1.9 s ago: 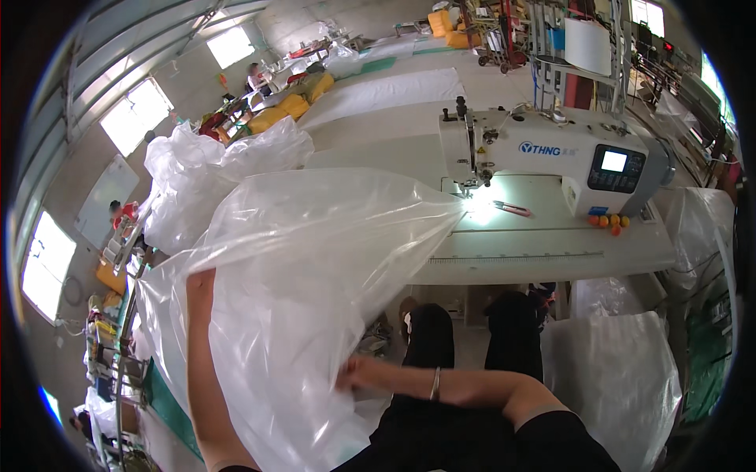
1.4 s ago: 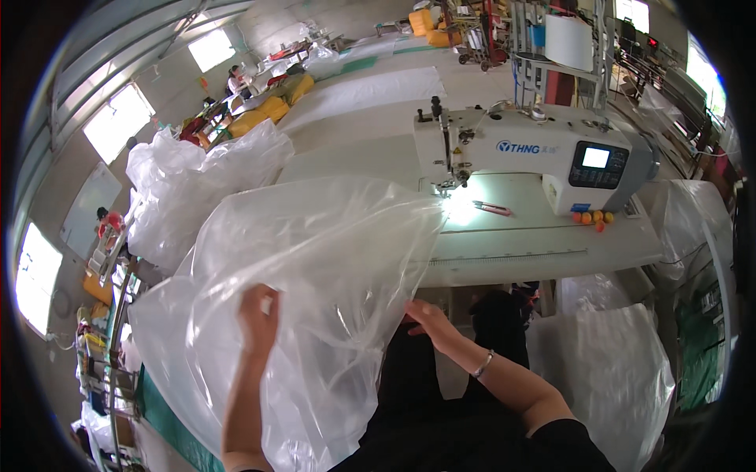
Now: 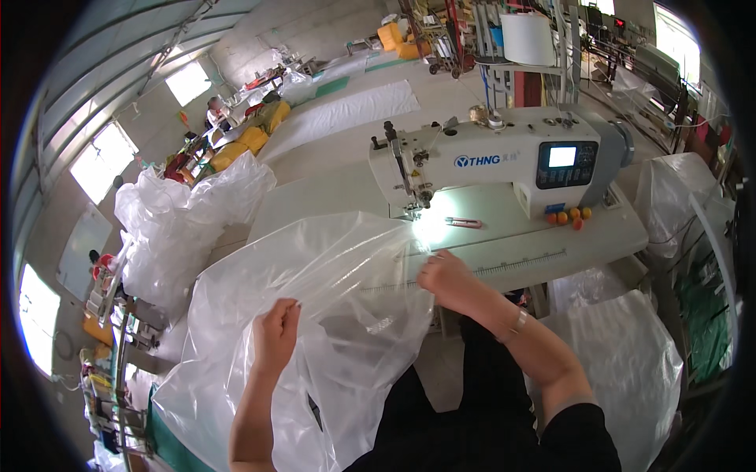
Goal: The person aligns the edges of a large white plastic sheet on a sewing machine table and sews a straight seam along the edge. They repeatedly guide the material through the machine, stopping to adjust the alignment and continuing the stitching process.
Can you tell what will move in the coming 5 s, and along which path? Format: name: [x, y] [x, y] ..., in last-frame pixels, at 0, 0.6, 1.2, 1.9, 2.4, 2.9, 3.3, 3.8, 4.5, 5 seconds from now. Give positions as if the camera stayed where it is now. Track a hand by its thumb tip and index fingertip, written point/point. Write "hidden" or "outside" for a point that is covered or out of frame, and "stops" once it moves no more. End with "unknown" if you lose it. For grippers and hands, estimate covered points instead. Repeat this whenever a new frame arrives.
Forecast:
large translucent white plastic sheet: [301, 330] [310, 323] [321, 333] [335, 335] [323, 344] [300, 339] [313, 341] [321, 342] [320, 337] [322, 335]
left hand: [299, 311]/[296, 306] [367, 352]/[373, 347] [392, 357]/[396, 350] [457, 374]/[458, 367] [479, 395]/[481, 389] [370, 420]/[372, 414] [421, 263]/[416, 236] [414, 243]/[410, 233] [420, 243]/[417, 235] [421, 242]/[419, 232]
right hand: [435, 284]/[430, 286] [425, 228]/[427, 226] [437, 372]/[433, 358] [457, 328]/[446, 328] [429, 325]/[415, 333] [385, 343]/[375, 349] [411, 348]/[402, 353] [445, 314]/[445, 315] [431, 229]/[438, 233] [432, 227]/[434, 227]

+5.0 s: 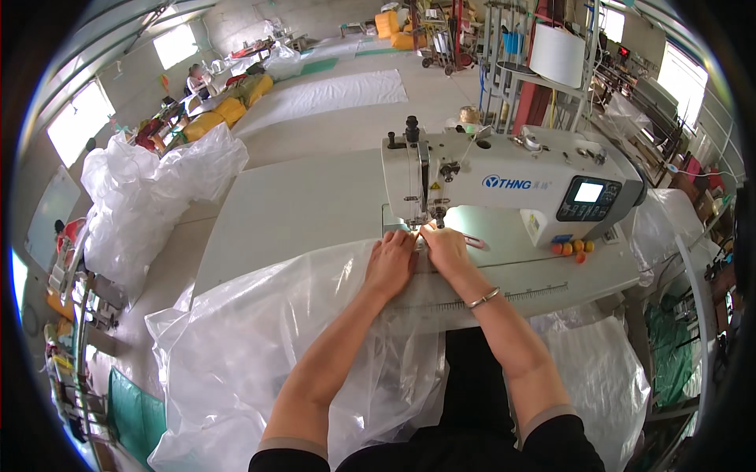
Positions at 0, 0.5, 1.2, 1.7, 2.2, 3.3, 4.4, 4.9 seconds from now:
right hand: [426, 239]/[427, 239] [429, 237]/[433, 241] [422, 243]/[423, 243] [436, 245]/[435, 242] [424, 241]/[427, 242] [420, 252]/[420, 248] [438, 324]/[439, 313] [417, 263]/[427, 263]

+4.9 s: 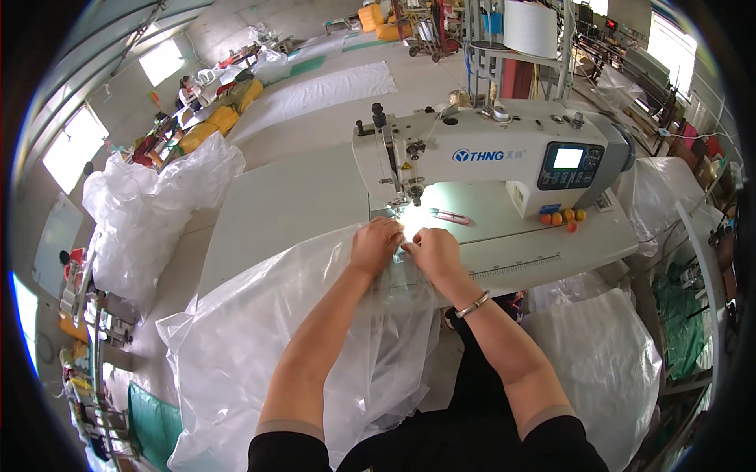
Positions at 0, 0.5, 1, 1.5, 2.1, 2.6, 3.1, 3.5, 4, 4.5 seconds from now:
large translucent white plastic sheet: [289, 342] [290, 340] [293, 341] [299, 334] [292, 356] [288, 363] [284, 368] [287, 362] [284, 366] [284, 368]
left hand: [399, 235]/[401, 229] [405, 236]/[402, 229] [402, 239]/[400, 236] [388, 225]/[388, 222] [363, 414]/[337, 386] [375, 398]/[345, 370] [385, 379]/[374, 366] [370, 384]/[362, 370] [351, 382]/[347, 377] [368, 372]/[357, 355]
right hand: [407, 245]/[417, 244] [405, 266]/[404, 257] [410, 272]/[412, 268] [404, 257]/[404, 255] [428, 297]/[429, 285] [373, 432]/[370, 421] [402, 364]/[409, 354] [394, 385]/[397, 385] [411, 384]/[417, 372] [354, 435]/[345, 420]

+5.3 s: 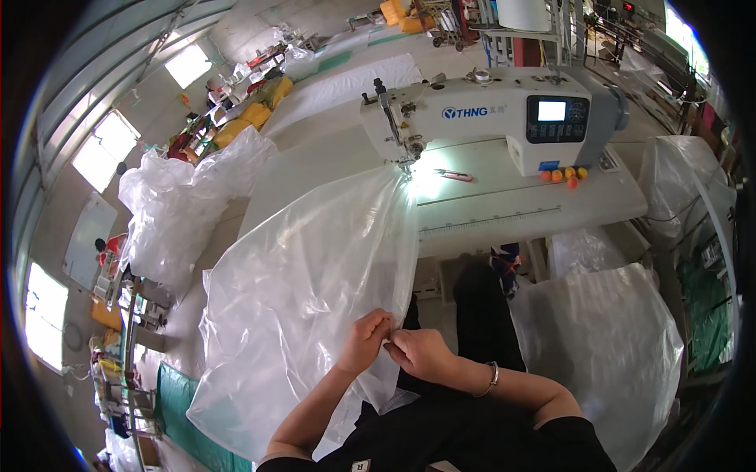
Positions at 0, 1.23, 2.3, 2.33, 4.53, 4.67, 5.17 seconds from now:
large translucent white plastic sheet: [307, 307] [306, 293] [307, 292] [308, 291] [311, 257] [307, 255] [311, 283]
left hand: [389, 323]/[393, 323] [418, 339]/[418, 335] [426, 296]/[427, 294] [425, 289]/[426, 286] [406, 205]/[413, 200] [405, 197]/[410, 193] [399, 317]/[374, 294]
right hand: [389, 349]/[397, 346] [420, 200]/[426, 198] [431, 266]/[435, 255] [431, 269]/[435, 258] [417, 223]/[415, 219] [416, 216]/[415, 209] [428, 280]/[427, 265]

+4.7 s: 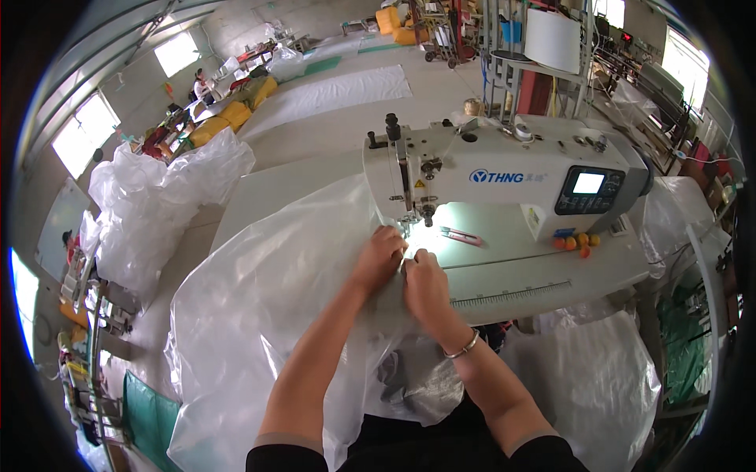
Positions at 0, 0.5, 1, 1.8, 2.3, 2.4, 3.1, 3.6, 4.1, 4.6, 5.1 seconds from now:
large translucent white plastic sheet: [283, 313] [289, 349] [270, 348] [255, 359] [284, 370] [298, 368] [297, 386] [295, 405] [277, 409] [284, 362] [277, 338]
left hand: [398, 250]/[404, 246] [387, 384]/[361, 362] [288, 422]/[269, 402] [204, 415]/[179, 376] [230, 408]/[239, 391] [260, 408]/[265, 395] [399, 450]/[407, 432] [401, 450]/[409, 437] [390, 446]/[394, 442] [414, 452]/[422, 443] [400, 444]/[407, 435]
right hand: [410, 275]/[409, 267] [422, 352]/[422, 336] [364, 337]/[370, 324] [285, 390]/[274, 377] [423, 457]/[414, 457] [440, 440]/[434, 442] [474, 388]/[483, 380] [411, 455]/[414, 451] [417, 336]/[405, 335] [425, 297]/[427, 295] [418, 270]/[421, 267]

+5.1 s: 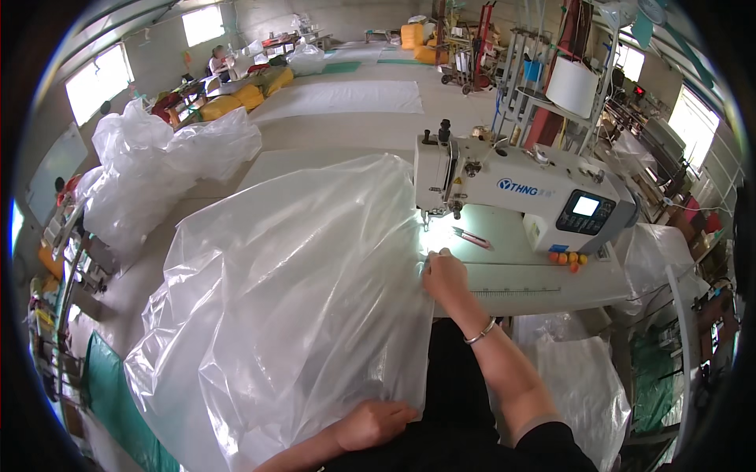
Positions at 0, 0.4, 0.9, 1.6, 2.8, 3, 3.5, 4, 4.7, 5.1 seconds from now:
large translucent white plastic sheet: [289, 307] [289, 292] [286, 292] [299, 298] [299, 292] [298, 293] [295, 293] [296, 291] [283, 267] [282, 265]
left hand: [404, 424]/[413, 414] [396, 386]/[406, 376] [415, 338]/[417, 331] [430, 306]/[440, 291] [426, 275]/[424, 240] [434, 302]/[430, 263] [441, 332]/[450, 299] [429, 304]/[439, 283] [407, 259]/[421, 248] [406, 247]/[419, 237]
right hand: [431, 264]/[433, 263] [430, 260]/[432, 259] [429, 251]/[430, 252] [435, 328]/[438, 310] [436, 333]/[438, 337] [449, 344]/[454, 342] [446, 277]/[449, 275] [444, 300]/[444, 288] [425, 267]/[428, 257] [423, 258]/[425, 251]

